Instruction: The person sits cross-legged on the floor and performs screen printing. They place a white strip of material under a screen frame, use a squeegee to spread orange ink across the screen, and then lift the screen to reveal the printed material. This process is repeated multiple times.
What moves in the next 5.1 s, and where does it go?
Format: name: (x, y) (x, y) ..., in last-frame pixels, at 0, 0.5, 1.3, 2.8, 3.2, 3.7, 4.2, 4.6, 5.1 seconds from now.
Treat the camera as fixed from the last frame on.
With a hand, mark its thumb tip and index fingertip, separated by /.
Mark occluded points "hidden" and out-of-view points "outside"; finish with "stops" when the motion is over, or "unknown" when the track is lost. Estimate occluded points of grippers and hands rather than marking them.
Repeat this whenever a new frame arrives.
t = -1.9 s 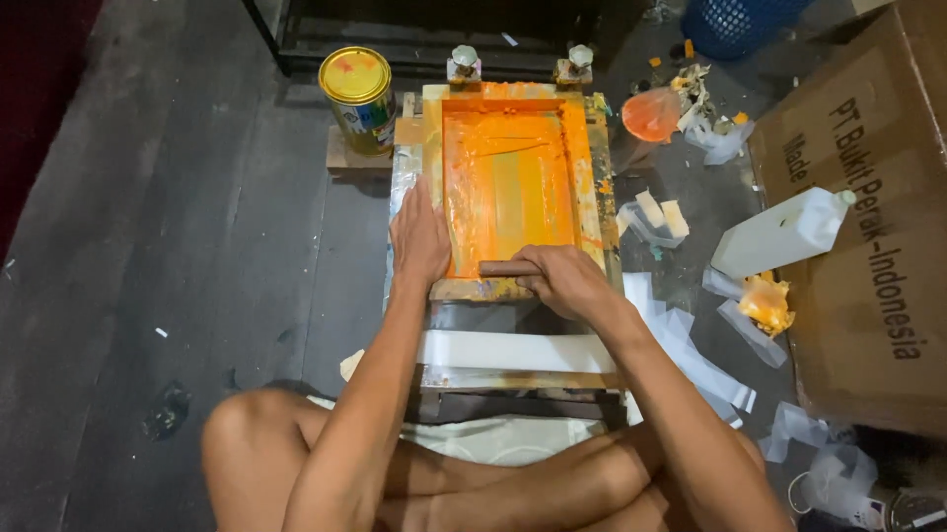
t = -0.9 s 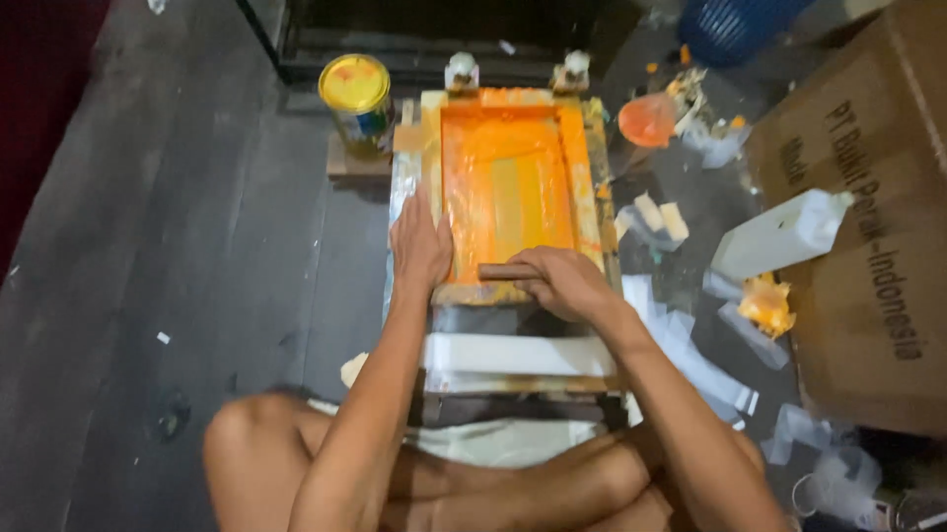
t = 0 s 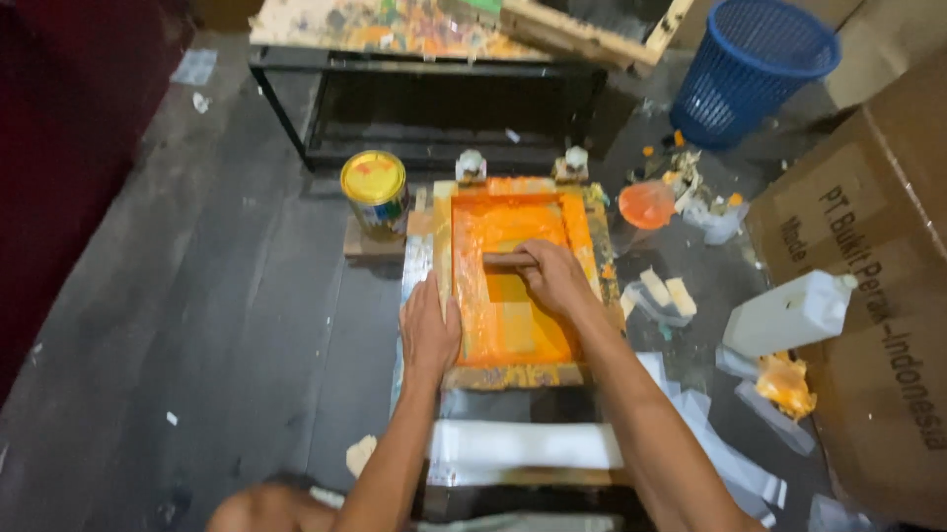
wooden squeegee: (513, 260) (518, 363) (512, 292) (518, 360) (513, 307) (508, 297) (515, 357) (504, 256) (512, 359)
right hand: (524, 266)/(512, 264) (533, 374)/(518, 364) (528, 298)/(510, 292) (531, 365)/(517, 360) (537, 315)/(514, 300) (521, 305)/(507, 295) (531, 364)/(517, 360) (512, 268)/(499, 258) (531, 367)/(517, 356)

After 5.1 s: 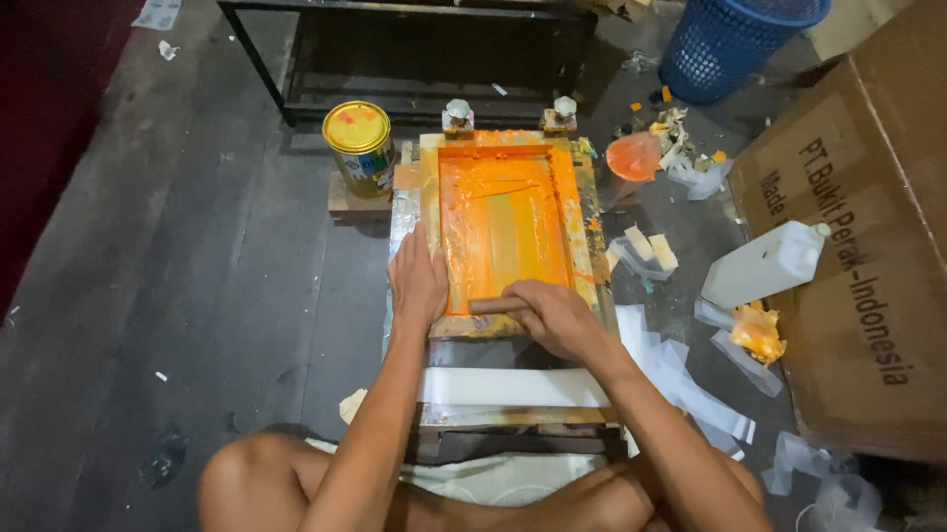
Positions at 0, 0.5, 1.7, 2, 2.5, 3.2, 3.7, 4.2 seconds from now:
wooden squeegee: (503, 306) (502, 304) (502, 316) (498, 264) (499, 235) (508, 216) (503, 254) (534, 300)
right hand: (522, 313)/(508, 303) (513, 309)/(501, 305) (518, 313)/(505, 307) (525, 277)/(504, 265) (511, 255)/(498, 244) (519, 231)/(508, 217) (520, 271)/(504, 260) (518, 294)/(515, 283)

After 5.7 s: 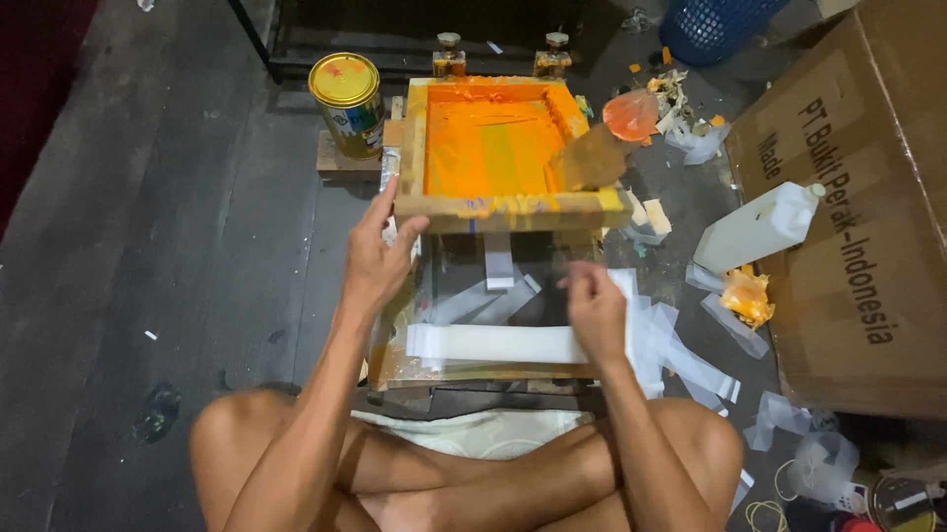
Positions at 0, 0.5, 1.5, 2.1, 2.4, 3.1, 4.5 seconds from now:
wooden screen frame with orange ink: (500, 151) (503, 130) (502, 137) (498, 186) (499, 274) stops
translucent white strip: (499, 248) (499, 248) (493, 248) (527, 300) (465, 295) (265, 270) (284, 278)
bunch of white strips: hidden (487, 368) (503, 416) stops
left hand: (432, 220)/(401, 177) (427, 182)/(389, 160) (427, 190)/(390, 172) (439, 292)/(412, 264) (429, 291)/(412, 268) (262, 287)/(272, 286) (318, 335)/(328, 339)
right hand: (574, 277)/(564, 270) (488, 327)/(493, 329) (500, 308)/(499, 310) (567, 272)/(559, 249) (511, 262)/(498, 238) (294, 306)/(297, 280) (376, 333)/(372, 333)

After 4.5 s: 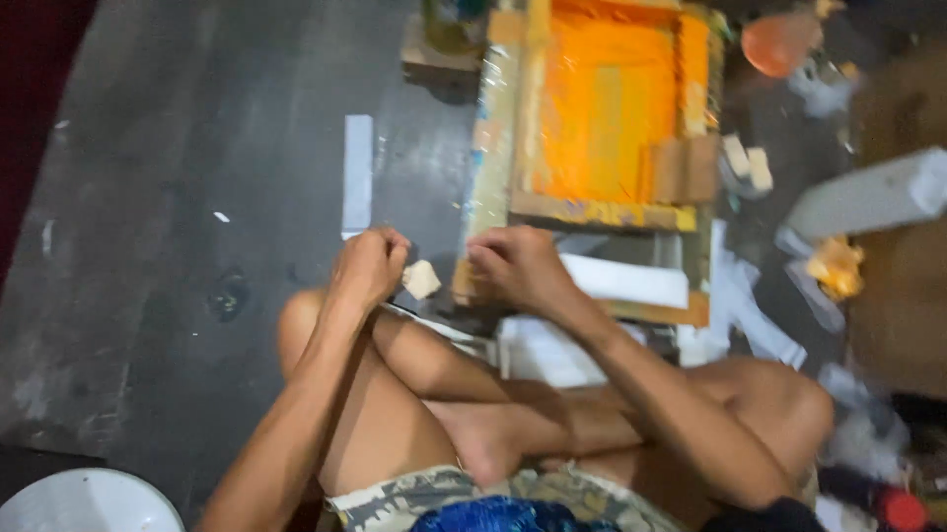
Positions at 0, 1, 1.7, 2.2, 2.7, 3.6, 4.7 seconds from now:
bunch of white strips: (562, 355) (566, 357) (552, 357) (547, 361) (551, 362) (617, 341) (645, 260)
left hand: (399, 245)/(407, 251) (510, 342)/(497, 334) (518, 350)/(513, 349) (510, 354)/(510, 341) (520, 350)/(521, 336) (570, 369)/(566, 331) (597, 291)/(589, 294)
right hand: (473, 252)/(466, 251) (621, 356)/(617, 343) (578, 362)/(580, 357) (570, 366)/(569, 341) (576, 368)/(573, 343) (667, 366)/(664, 358) (643, 278)/(634, 255)

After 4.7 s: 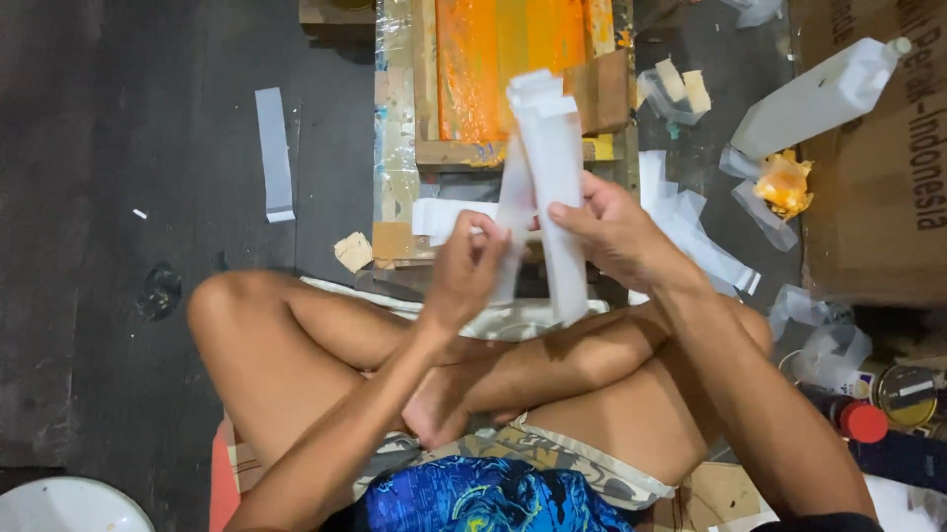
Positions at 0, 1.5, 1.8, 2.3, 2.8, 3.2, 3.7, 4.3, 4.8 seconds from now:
stack of white strips: (481, 219) (494, 218) (499, 225) (527, 228) (529, 229) (524, 231) (526, 229) (512, 231) (525, 221)
left hand: (506, 232)/(502, 237) (447, 244)/(464, 193) (460, 253)/(475, 201) (477, 257)/(455, 184) (453, 253)/(469, 199) (451, 260)/(446, 206) (447, 223)/(437, 193) (458, 217)/(461, 198) (466, 187)/(473, 185)
right hand: (546, 210)/(541, 189) (505, 239)/(491, 194) (536, 255)/(515, 201) (591, 245)/(604, 186) (599, 254)/(590, 218) (601, 249)/(592, 211) (590, 224)/(591, 186) (543, 235)/(536, 213) (578, 176)/(592, 148)

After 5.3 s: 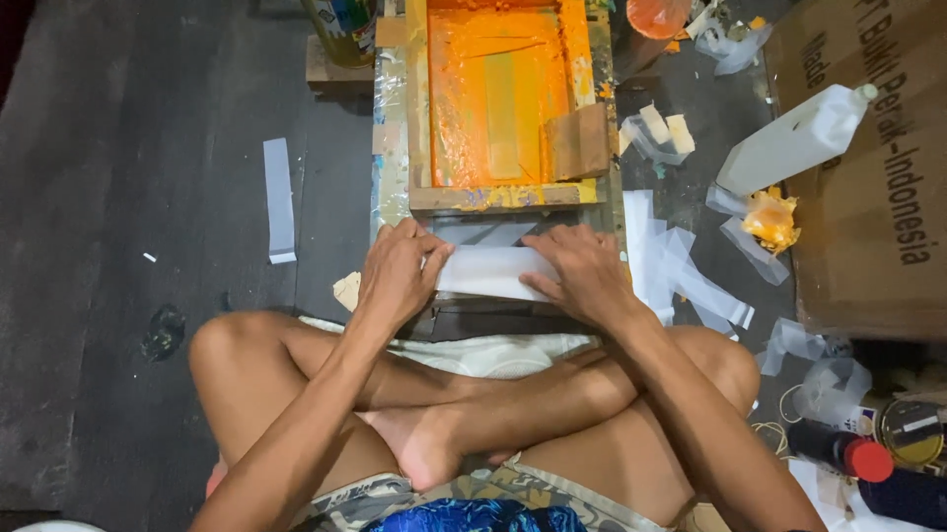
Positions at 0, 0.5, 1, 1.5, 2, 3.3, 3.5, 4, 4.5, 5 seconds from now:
wooden screen frame with orange ink: (502, 95) (502, 95) (502, 95) (502, 95) (502, 95) (502, 95) (502, 95) (499, 89) (506, 25) (513, 6)
translucent white strip: hidden (503, 242) (459, 202) (451, 196) (445, 184) (554, 179) (553, 210) (557, 280) (502, 177) (506, 145)
left hand: (447, 246)/(446, 256) (445, 224)/(457, 231) (367, 172)/(389, 177) (379, 180)/(399, 187) (392, 175)/(415, 179) (496, 250)/(506, 244) (437, 204)/(450, 199) (422, 204)/(407, 175) (407, 101)/(386, 71) (400, 62)/(379, 36)
right hand: (526, 274)/(525, 244) (535, 291)/(534, 224) (559, 239)/(555, 204) (552, 248)/(546, 232) (534, 275)/(523, 244) (562, 197)/(539, 199) (562, 212)/(547, 218) (561, 263)/(557, 288) (522, 233)/(522, 228) (510, 225)/(508, 209)

